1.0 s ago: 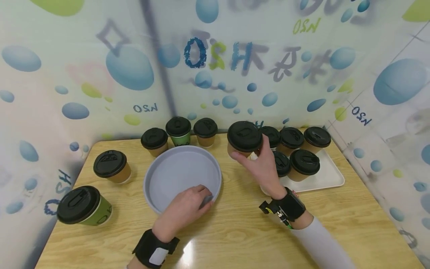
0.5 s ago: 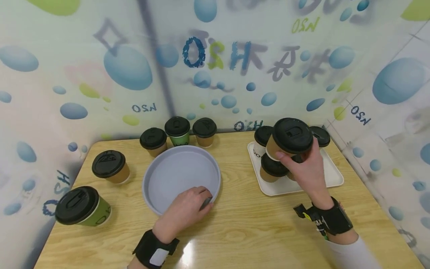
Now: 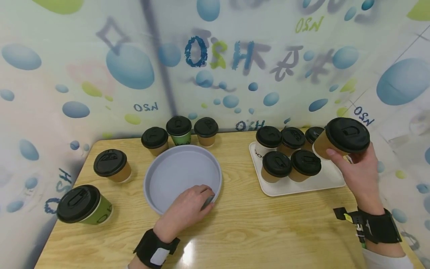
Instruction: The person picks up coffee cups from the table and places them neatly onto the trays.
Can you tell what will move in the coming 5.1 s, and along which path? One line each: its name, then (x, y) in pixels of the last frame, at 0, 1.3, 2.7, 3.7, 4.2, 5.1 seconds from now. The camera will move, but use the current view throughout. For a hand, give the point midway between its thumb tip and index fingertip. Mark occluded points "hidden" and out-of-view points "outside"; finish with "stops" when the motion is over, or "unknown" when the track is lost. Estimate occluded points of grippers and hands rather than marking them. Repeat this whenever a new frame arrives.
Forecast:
brown paper coffee cup with black lid: (341, 140) (336, 162) stops
left hand: (211, 200) (212, 201) (200, 211) (207, 204) stops
right hand: (335, 141) (334, 164) (247, 165) (213, 137) (206, 134) (207, 138)

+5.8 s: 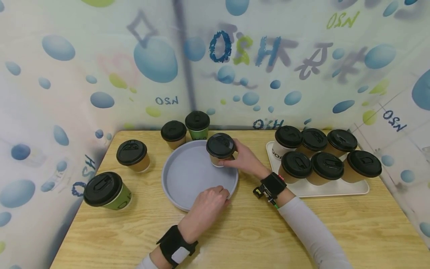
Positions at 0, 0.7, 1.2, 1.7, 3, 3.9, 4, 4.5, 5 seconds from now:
brown paper coffee cup with black lid: (220, 149) (218, 151) (230, 146) stops
round lavender-gray tray: (200, 176) (200, 176) (200, 176) (200, 176) (210, 174) stops
left hand: (224, 201) (224, 201) (224, 199) (226, 199) (196, 121) (198, 122) (198, 122) (195, 114) (191, 124)
right hand: (218, 152) (217, 153) (232, 168) (235, 171) (244, 168) (244, 167) (244, 167) (243, 164) (241, 160)

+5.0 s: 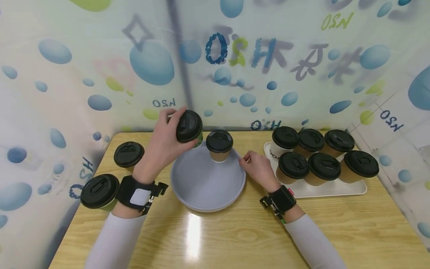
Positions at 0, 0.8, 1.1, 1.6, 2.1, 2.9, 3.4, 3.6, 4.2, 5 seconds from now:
green paper coffee cup with black lid: (190, 129) (215, 161) (230, 166) (234, 165) (237, 165) (235, 162) stops
left hand: (187, 125) (215, 158) (228, 165) (232, 164) (234, 165) (209, 150) (166, 138) (164, 136) (164, 136) (177, 135)
right hand: (239, 161) (239, 159) (242, 162) (244, 163) (244, 164) (245, 185) (243, 191) stops

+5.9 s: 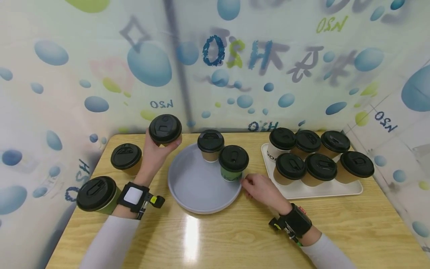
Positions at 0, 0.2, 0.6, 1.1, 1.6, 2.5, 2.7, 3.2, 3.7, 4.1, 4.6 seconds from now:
brown paper coffee cup with black lid: (165, 132) (168, 135) (179, 151) (200, 171) (215, 184) (222, 185) (224, 185) (231, 161) stops
left hand: (167, 131) (172, 136) (181, 153) (199, 173) (212, 186) (217, 188) (216, 188) (207, 193) (206, 210) (211, 211) (223, 206)
right hand: (240, 186) (240, 185) (241, 183) (241, 183) (241, 182) (241, 181) (241, 181) (241, 176) (241, 169) (243, 169) (246, 187)

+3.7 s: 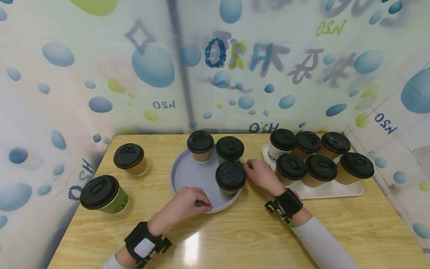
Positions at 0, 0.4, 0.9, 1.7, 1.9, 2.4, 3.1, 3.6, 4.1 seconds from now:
left hand: (207, 209) (212, 210) (224, 206) (226, 199) (213, 189) (160, 159) (129, 149) (122, 150) (125, 152)
right hand: (242, 169) (244, 169) (246, 187) (241, 189) stops

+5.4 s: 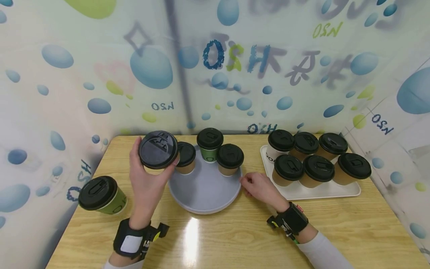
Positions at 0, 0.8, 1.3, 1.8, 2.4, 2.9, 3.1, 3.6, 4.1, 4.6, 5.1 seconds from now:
brown paper coffee cup with black lid: (159, 152) (205, 176) (219, 183) (224, 184) stops
olive green printed coffee cup with black lid: (103, 195) (103, 195) (103, 195) (103, 195) (103, 195) (103, 195) (103, 195) (103, 195) (103, 195) (104, 194) (112, 186)
left hand: (155, 150) (202, 175) (215, 183) (219, 183) (212, 182) (184, 177) (167, 171) (120, 163) (99, 173) (98, 183) (108, 179)

